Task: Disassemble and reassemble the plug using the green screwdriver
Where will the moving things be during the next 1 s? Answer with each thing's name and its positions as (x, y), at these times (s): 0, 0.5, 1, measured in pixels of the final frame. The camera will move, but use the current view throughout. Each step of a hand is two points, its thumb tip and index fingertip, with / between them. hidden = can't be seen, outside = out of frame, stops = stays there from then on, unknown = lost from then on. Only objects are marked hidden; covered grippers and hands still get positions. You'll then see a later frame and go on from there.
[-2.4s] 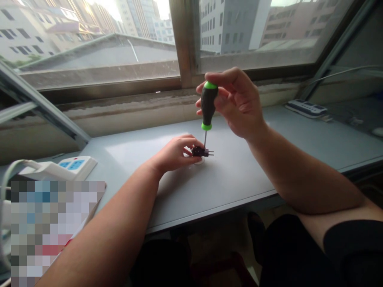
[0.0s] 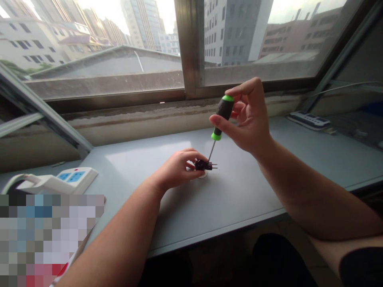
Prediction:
green and black screwdriver: (220, 125) (224, 138) (215, 149)
black two-pin plug: (203, 166) (189, 156) (193, 156)
left hand: (205, 174)/(209, 165) (197, 160)/(191, 145) (199, 161)/(199, 155)
right hand: (212, 123)/(227, 101) (220, 121)/(226, 119) (213, 136)/(219, 135)

